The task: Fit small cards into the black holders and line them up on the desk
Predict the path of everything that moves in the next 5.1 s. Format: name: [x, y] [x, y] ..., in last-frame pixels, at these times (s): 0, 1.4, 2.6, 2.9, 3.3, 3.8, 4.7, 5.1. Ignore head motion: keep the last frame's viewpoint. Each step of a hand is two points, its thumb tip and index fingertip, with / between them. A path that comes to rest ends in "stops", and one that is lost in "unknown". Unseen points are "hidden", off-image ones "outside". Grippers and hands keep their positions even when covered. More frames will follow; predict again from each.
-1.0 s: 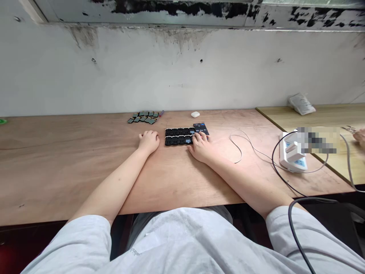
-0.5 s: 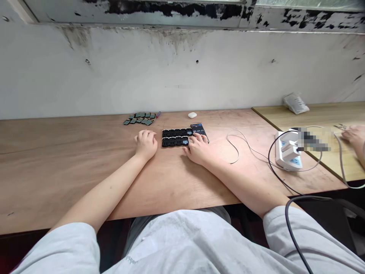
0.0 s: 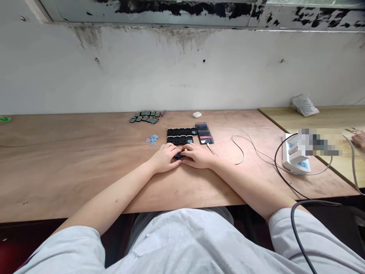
black card holder: [179, 155] [153, 135] [154, 136] [154, 136] [154, 134] [164, 141] [170, 141] [170, 141]
left hand: [180, 161]/[182, 154] [151, 134]/[149, 134] [153, 135]/[151, 133] [155, 135]/[151, 135] [151, 132]/[149, 133] [165, 146]/[167, 146] [168, 149]/[172, 145] [162, 142]/[164, 140]
right hand: [183, 160]/[180, 157] [186, 156]/[183, 156] [186, 156]/[183, 156] [185, 156]/[183, 156] [185, 156]/[183, 157] [185, 156]/[183, 157] [187, 147]/[186, 147] [185, 143]/[189, 135]

